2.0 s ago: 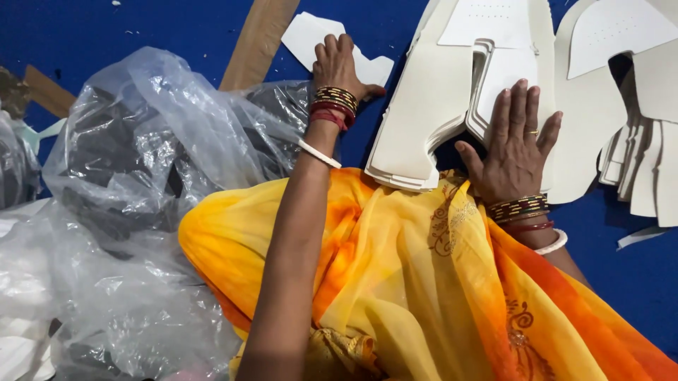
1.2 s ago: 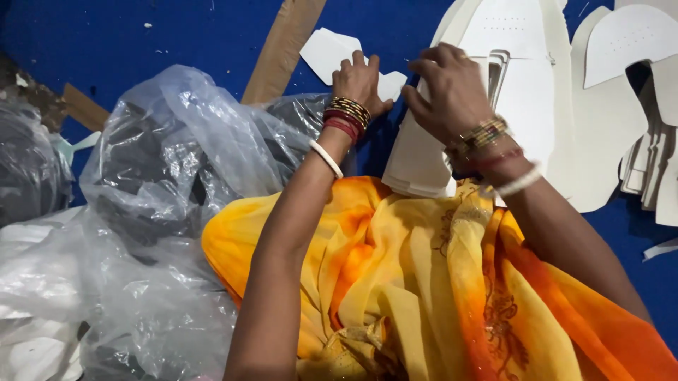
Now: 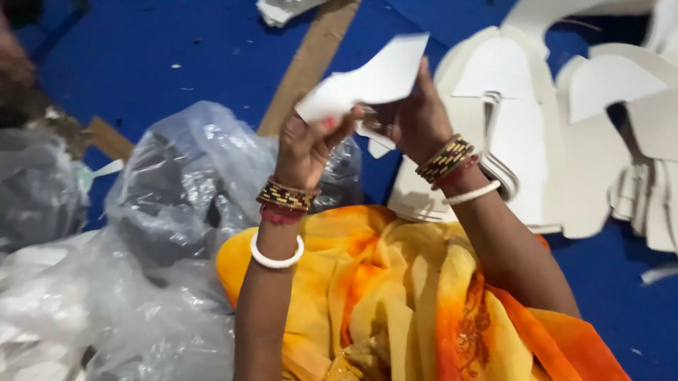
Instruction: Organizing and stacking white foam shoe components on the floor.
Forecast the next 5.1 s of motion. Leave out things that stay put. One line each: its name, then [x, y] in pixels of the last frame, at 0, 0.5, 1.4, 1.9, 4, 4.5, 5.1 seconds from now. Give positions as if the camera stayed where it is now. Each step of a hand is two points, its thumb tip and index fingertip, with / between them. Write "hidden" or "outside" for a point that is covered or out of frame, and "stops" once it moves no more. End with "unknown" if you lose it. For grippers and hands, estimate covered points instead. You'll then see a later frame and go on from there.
white foam side panel: [366, 79] [394, 133] [429, 156] [425, 156] [421, 153] [422, 153] [436, 122]
left hand: [329, 120]/[328, 92] [390, 140]/[389, 124] [432, 148]/[427, 114] [432, 144]/[426, 113] [416, 185]/[420, 168] [420, 182]/[423, 167] [472, 198]/[447, 136]
right hand: [424, 64]/[375, 84] [438, 129]/[442, 99] [482, 115]/[485, 82] [481, 117]/[485, 83] [463, 126]/[465, 130] unknown

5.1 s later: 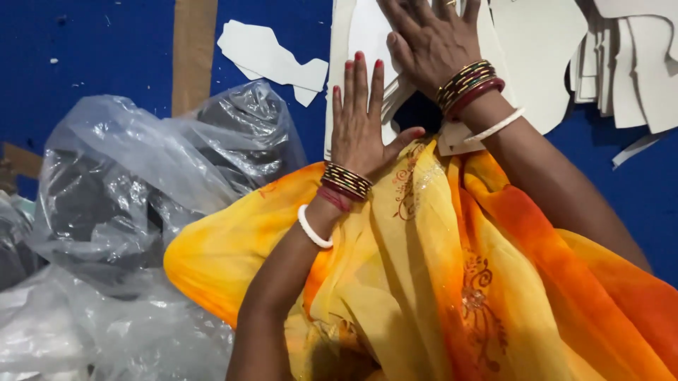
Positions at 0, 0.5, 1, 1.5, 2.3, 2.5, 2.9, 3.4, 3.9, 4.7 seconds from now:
white foam side panel: [366, 42] [370, 68] [370, 68] [370, 68] hidden hidden hidden hidden hidden hidden
cream foam shoe upper: [533, 48] [533, 48] outside [538, 28] [336, 78] [349, 75] stops
white foam side panel: [270, 56] [270, 56] [270, 56] [270, 56] [270, 56] [270, 56] [261, 60] [223, 57] [208, 46] [463, 67]
white foam side panel: [303, 94] [303, 94] [303, 94] [303, 94] [303, 94] [303, 94] [303, 94] [254, 73] [222, 73] [263, 96]
left hand: [424, 132]/[376, 62] [420, 86]/[375, 12] [349, 72]/[345, 11] [283, 60]/[288, 26] [347, 108]/[281, 65] [249, 70]/[196, 60] [244, 64]/[199, 56] [214, 77]/[201, 55] [165, 90]/[156, 59] [408, 104]/[374, 24]
right hand: [396, 30]/outside [420, 22]/outside outside outside [458, 26]/outside [474, 39]/[482, 4] [442, 41]/[447, 8] [243, 126]/[195, 65] [251, 103]/[221, 65] [478, 65]/[476, 45]

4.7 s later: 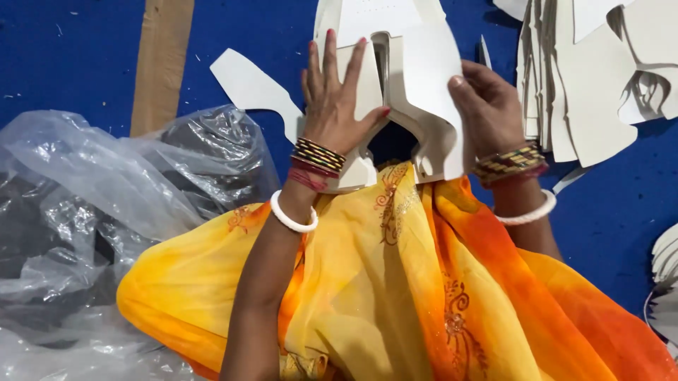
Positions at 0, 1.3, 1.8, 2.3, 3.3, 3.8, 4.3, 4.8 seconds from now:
white foam side panel: [434, 85] [407, 79] [394, 86] [403, 91] [405, 96] [404, 81] stops
left hand: [386, 115]/[361, 37] [363, 73]/[384, 34] unknown
right hand: [454, 80]/[450, 64] [422, 80]/[436, 60] [408, 122]/[431, 71] [424, 136]/[423, 102] [423, 137]/[426, 105] [378, 152]/[414, 98] [393, 105]/[417, 51] [385, 104]/[408, 48]

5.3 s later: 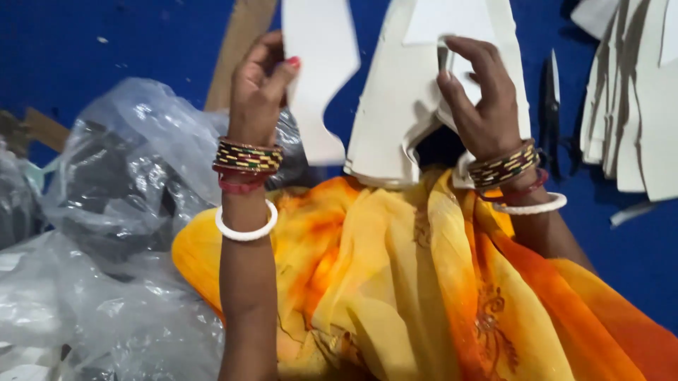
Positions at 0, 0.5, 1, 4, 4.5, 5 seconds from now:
white foam side panel: [318, 69] [393, 102] [401, 99] [388, 123] [402, 105] [402, 105]
left hand: [294, 63]/[293, 39] [374, 94]/[365, 61] [382, 104]/[373, 73] [370, 160]/[352, 106] [412, 136]/[392, 87] [444, 173]/[411, 110]
right hand: [438, 77]/[454, 36] [432, 64]/[433, 25] [432, 65]/[432, 26] unknown

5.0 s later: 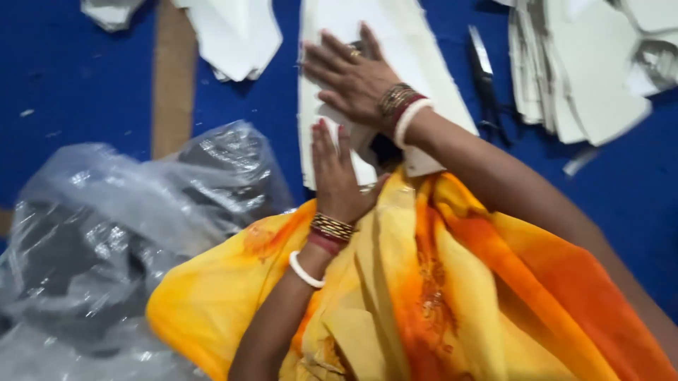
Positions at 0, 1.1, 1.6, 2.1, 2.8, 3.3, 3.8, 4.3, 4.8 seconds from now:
cream foam shoe upper: [604, 58] [469, 39] [291, 84] [369, 93] [344, 95] stops
bunch of white foam panels: [235, 34] [235, 34] [235, 34] [235, 34] [241, 33] [251, 45] [219, 85] stops
left hand: [395, 174]/[344, 125] [395, 201]/[345, 103] [285, 176]/[310, 125] [321, 164]/[349, 112] [263, 165]/[255, 149] [247, 157]/[240, 143] [212, 138]/[213, 134] [250, 144]/[241, 136] [273, 135]/[263, 116]
right hand: [322, 94]/[305, 61] [479, 99]/[496, 61] unknown

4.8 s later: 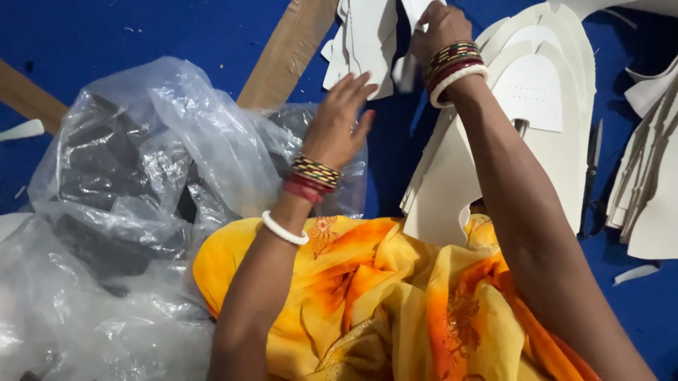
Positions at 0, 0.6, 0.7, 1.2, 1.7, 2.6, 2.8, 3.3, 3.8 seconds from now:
cream foam shoe upper: [521, 132] [521, 132] [521, 132] [521, 132] [521, 132] [516, 109] [518, 94] [506, 108] [506, 108]
white foam side panel: [413, 32] [412, 16] outside outside [434, 77] [650, 148] [600, 139] [549, 110] [538, 110]
left hand: [368, 111]/[370, 84] [387, 131]/[382, 92] [389, 125]/[383, 98] [393, 87]/[371, 68] [397, 76]/[397, 39] [474, 161]/[460, 86] [489, 151]/[457, 71] [502, 143]/[519, 80] [476, 87]/[523, 51]
right hand: [414, 38]/[425, 20] [415, 38]/[410, 30] [426, 18]/[420, 8] outside [529, 127]/[561, 90] [647, 163]/[664, 133] [599, 156]/[613, 129] [552, 122]/[566, 101] [545, 122]/[560, 103]

